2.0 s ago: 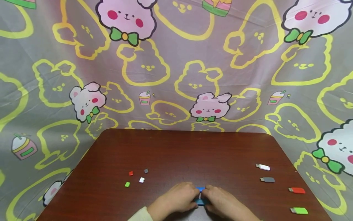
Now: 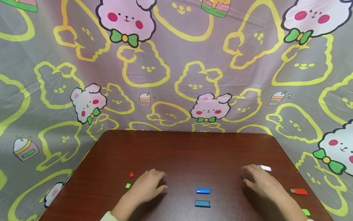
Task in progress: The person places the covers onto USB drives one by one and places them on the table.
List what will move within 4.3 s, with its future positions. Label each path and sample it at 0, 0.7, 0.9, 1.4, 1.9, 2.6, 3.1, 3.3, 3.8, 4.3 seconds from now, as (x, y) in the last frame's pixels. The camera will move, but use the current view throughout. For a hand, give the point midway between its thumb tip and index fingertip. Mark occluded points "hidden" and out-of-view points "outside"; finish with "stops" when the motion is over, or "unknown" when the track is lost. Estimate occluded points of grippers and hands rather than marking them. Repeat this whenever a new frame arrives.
left hand: (165, 182) (153, 178) (152, 178) (147, 178) (142, 180) (142, 185) (141, 185) (141, 185) stops
right hand: (243, 176) (257, 171) (259, 170) (263, 169) (264, 169) (264, 169) (265, 169) (266, 170) (265, 169) (262, 169)

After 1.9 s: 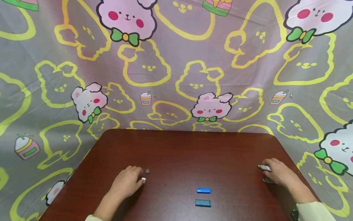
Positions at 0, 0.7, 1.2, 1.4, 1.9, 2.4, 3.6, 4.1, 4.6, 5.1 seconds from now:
white USB drive: (265, 168) (265, 167) (265, 167) (265, 167) (264, 167) (262, 166) (245, 174) (239, 177) (225, 183) (217, 186)
white USB cap: (143, 180) (143, 180) (143, 180) (143, 180) (143, 179) (143, 180) (159, 179) (164, 180) (175, 182) (184, 185)
left hand: (143, 179) (143, 184) (142, 184) (142, 184) (142, 182) (143, 181) (160, 182) (165, 183) (176, 184) (184, 188)
right hand: (265, 168) (265, 168) (266, 169) (266, 169) (266, 169) (263, 169) (246, 177) (240, 180) (226, 185) (217, 188)

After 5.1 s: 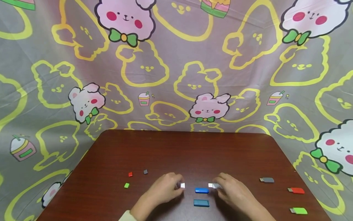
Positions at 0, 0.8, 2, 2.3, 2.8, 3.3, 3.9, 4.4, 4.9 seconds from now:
white USB drive: (216, 185) (210, 187) (204, 189) (203, 189) (201, 189) (201, 189) (202, 190) (213, 189) (222, 192)
white USB cap: (183, 185) (189, 187) (195, 188) (195, 188) (196, 188) (197, 188) (197, 190) (207, 189) (217, 192)
left hand: (183, 189) (190, 190) (196, 191) (196, 191) (197, 190) (198, 191) (199, 191) (192, 187) (180, 185)
right hand: (215, 188) (210, 189) (204, 190) (203, 191) (201, 192) (201, 191) (201, 192) (212, 192) (224, 195)

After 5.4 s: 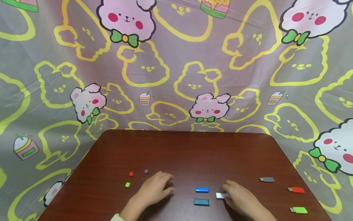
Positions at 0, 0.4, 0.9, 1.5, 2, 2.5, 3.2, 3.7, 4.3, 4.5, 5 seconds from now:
gray USB drive: (268, 179) (268, 179) (268, 179) (268, 179) (268, 179) (268, 179) (266, 178) (265, 178) (263, 176) (257, 175) (241, 177)
gray USB cap: (146, 171) (146, 171) (146, 171) (146, 171) (146, 171) (147, 171) (147, 171) (147, 171) (149, 170) (153, 170) (164, 171)
left hand: (173, 185) (165, 180) (154, 174) (147, 174) (144, 173) (145, 174) (145, 173) (145, 173) (146, 173) (150, 173) (162, 174)
right hand: (224, 198) (224, 199) (226, 195) (247, 182) (256, 179) (260, 178) (266, 178) (267, 179) (263, 179) (257, 179) (240, 179)

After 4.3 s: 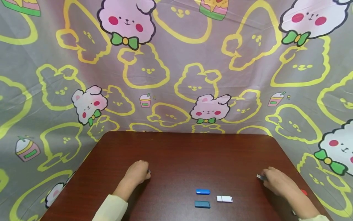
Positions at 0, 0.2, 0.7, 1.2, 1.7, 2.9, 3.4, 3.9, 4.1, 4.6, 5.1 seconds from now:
gray USB drive: (263, 178) (257, 177) (240, 178) (233, 180) (221, 182) (206, 185) (203, 186) (203, 186) (203, 187) (202, 186) (200, 185)
gray USB cap: (149, 171) (153, 171) (164, 173) (169, 175) (180, 180) (189, 184) (194, 185) stops
left hand: (146, 174) (151, 174) (163, 176) (168, 178) (179, 183) (187, 187) (190, 187) (192, 188) (193, 188) (195, 188) (195, 186)
right hand: (265, 181) (258, 180) (241, 181) (233, 182) (221, 184) (207, 187) (204, 187) (204, 189) (203, 189) (202, 188) (199, 187)

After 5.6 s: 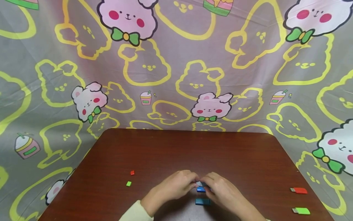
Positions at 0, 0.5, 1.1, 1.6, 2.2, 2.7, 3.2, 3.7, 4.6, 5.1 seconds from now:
gray USB drive: (202, 184) (214, 183) (222, 183) stops
gray USB cap: (199, 184) (209, 182) (217, 183) stops
left hand: (198, 184) (196, 183) (190, 185) (187, 186) (186, 186) (183, 185) (170, 179) (157, 176) (141, 172) (133, 172)
right hand: (202, 186) (214, 185) (223, 185) (222, 186) (222, 186) (222, 185) (234, 181) (245, 180) (264, 182) (278, 185)

